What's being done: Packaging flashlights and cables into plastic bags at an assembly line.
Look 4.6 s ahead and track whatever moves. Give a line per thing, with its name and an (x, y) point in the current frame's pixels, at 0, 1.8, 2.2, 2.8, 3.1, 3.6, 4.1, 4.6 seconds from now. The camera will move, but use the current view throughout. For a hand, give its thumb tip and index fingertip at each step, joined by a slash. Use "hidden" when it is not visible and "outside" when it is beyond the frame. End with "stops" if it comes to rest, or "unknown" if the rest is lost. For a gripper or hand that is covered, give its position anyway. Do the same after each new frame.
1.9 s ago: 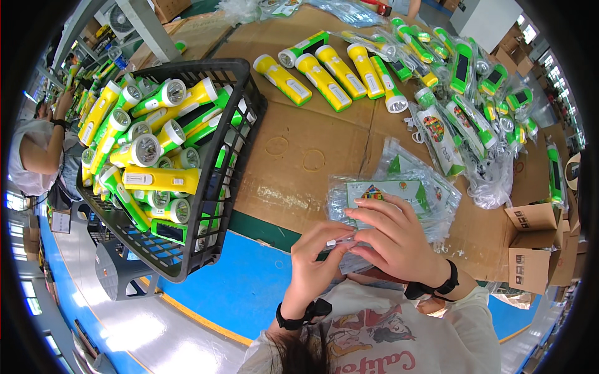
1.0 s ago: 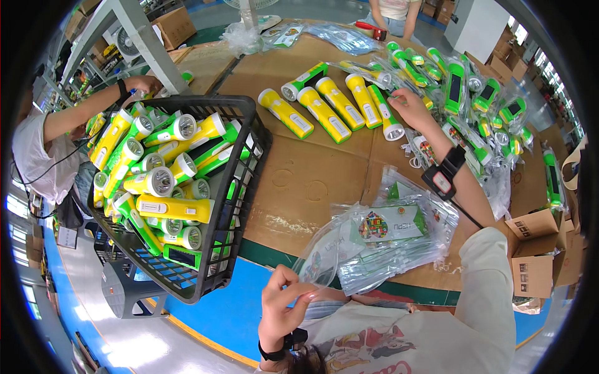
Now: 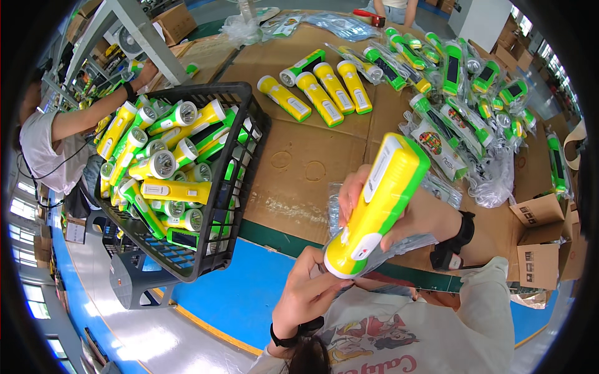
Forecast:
yellow and green flashlight: (377, 206) (337, 228) (389, 196) (414, 193) (426, 192) (342, 221) (490, 80) (483, 59)
clear printed plastic bag: (360, 266) (342, 226) (376, 190) (383, 191) (401, 187) (326, 222) (491, 77) (488, 63)
left hand: (342, 280)/(349, 271) (318, 241)/(318, 221) (296, 227)/(304, 226) (304, 224)/(315, 228) (323, 216)/(327, 215) (260, 211)/(268, 215) (365, 264)/(369, 240) (361, 266)/(361, 239)
right hand: (385, 238)/(350, 185) (354, 234)/(350, 222) (308, 243)/(313, 225) (323, 241)/(327, 229) (345, 232)/(354, 216) (394, 224)/(398, 213) (531, 94)/(524, 97) (457, 164)/(452, 152)

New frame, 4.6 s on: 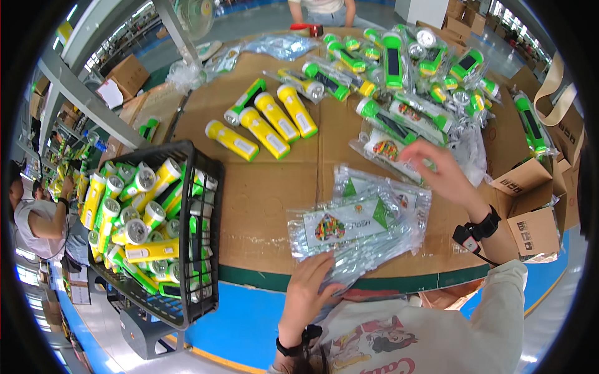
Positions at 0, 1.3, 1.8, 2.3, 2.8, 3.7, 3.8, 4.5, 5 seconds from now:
yellow and green flashlight: (297, 110) (297, 110) (297, 110) (297, 110) (297, 110) (295, 105) (294, 101) (325, 279) (315, 249)
clear printed plastic bag: (348, 223) (341, 236) (335, 280) (329, 283) (329, 281) (306, 275) (307, 275) (305, 260) (312, 248)
left hand: (339, 285)/(333, 261) (297, 287)/(291, 283) (304, 286)/(302, 279) (311, 288)/(308, 280) (320, 290)/(315, 285) (307, 319)/(303, 312) (306, 320)/(302, 312) (314, 306)/(318, 298) (311, 288)/(306, 277)
right hand: (418, 162)/(409, 151) (376, 245)/(373, 238) (328, 287)/(314, 283) (328, 285)/(315, 279) (326, 286)/(318, 274) (299, 115)/(303, 88) (298, 114)/(302, 86) (325, 286)/(292, 281) (336, 216)/(321, 206)

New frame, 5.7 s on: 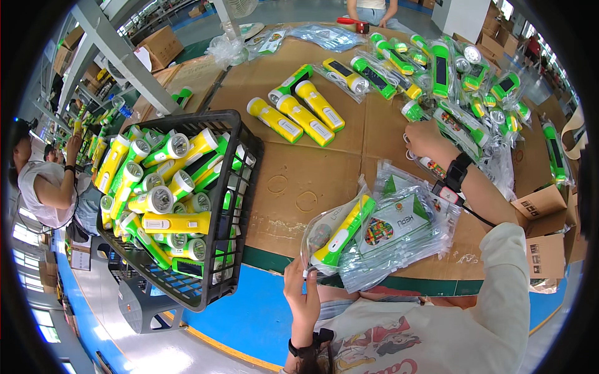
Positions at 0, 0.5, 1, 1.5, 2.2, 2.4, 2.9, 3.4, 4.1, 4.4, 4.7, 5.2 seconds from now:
yellow and green flashlight: (344, 232) (332, 235) (319, 247) (305, 260) (433, 108) (439, 104) (409, 127) stops
clear printed plastic bag: (337, 232) (330, 232) (298, 257) (296, 259) (436, 106) (440, 104) (404, 124) stops
clear printed plastic bag: (393, 226) (393, 226) (393, 226) (393, 226) (393, 226) (393, 226) (407, 222) (403, 223) (396, 221) (391, 229) (377, 243) (340, 277)
coiled white cable: (410, 150) (334, 215) hidden hidden hidden hidden hidden hidden hidden hidden hidden hidden
left hand: (314, 272)/(307, 254) (303, 256)/(305, 238) (277, 256)/(287, 254) (249, 264)/(267, 260) (373, 278)/(382, 264) (368, 275)/(382, 258) (372, 273)/(368, 240) (369, 258)/(370, 239) (377, 249)/(374, 231) (382, 245)/(381, 232) (335, 257)/(337, 258) (341, 268)/(343, 259)
right hand: (409, 147)/(415, 142) (352, 221)/(338, 209) (300, 261)/(297, 242) (324, 257)/(323, 248) (467, 113)/(465, 117) (469, 127)/(481, 106) (407, 244)/(409, 234) (409, 232)/(407, 223) (408, 230)/(407, 222) (403, 241)/(404, 235) (411, 235)/(411, 231) (403, 236)/(399, 232)

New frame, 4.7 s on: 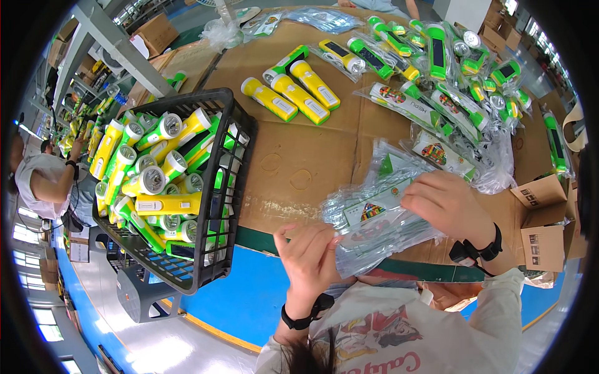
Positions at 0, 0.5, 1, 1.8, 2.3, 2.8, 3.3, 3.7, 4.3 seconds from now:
yellow and green flashlight: (315, 85) (315, 85) (315, 85) (315, 85) (317, 79) (380, 165) (361, 252) (368, 237) (364, 213)
clear printed plastic bag: (374, 213) (332, 249) (302, 257) (263, 285) (302, 259) (321, 239) (387, 246) (402, 231) (376, 209)
left hand: (331, 236)/(333, 236) (337, 247)/(339, 237) (334, 244)/(335, 235) (261, 274)/(272, 280) (318, 298)/(316, 288) (330, 275)/(333, 264) (348, 287)/(343, 282) (358, 265)/(361, 248) (346, 252)/(324, 218)
right hand: (411, 214)/(411, 209) (402, 214)/(398, 210) (355, 255)/(337, 248) (399, 255)/(354, 253) (319, 93)/(324, 66) (394, 214)/(354, 184) (381, 246)/(371, 234) (400, 229)/(396, 214) (474, 143)/(483, 145)

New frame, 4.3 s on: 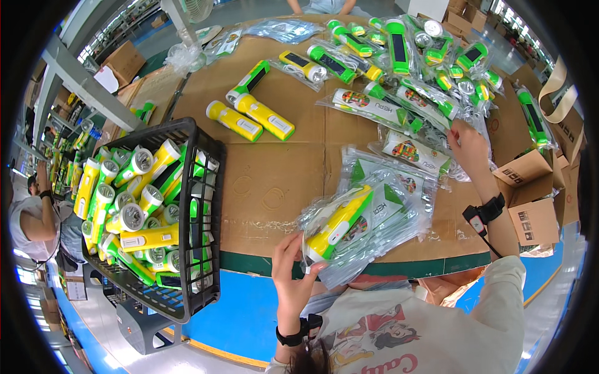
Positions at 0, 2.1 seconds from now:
yellow and green flashlight: (340, 223) (320, 229)
clear printed plastic bag: (346, 223) (321, 219)
left hand: (329, 264)/(302, 234) (268, 235)/(287, 240)
right hand: (446, 134)/(455, 134) (327, 208)/(330, 204)

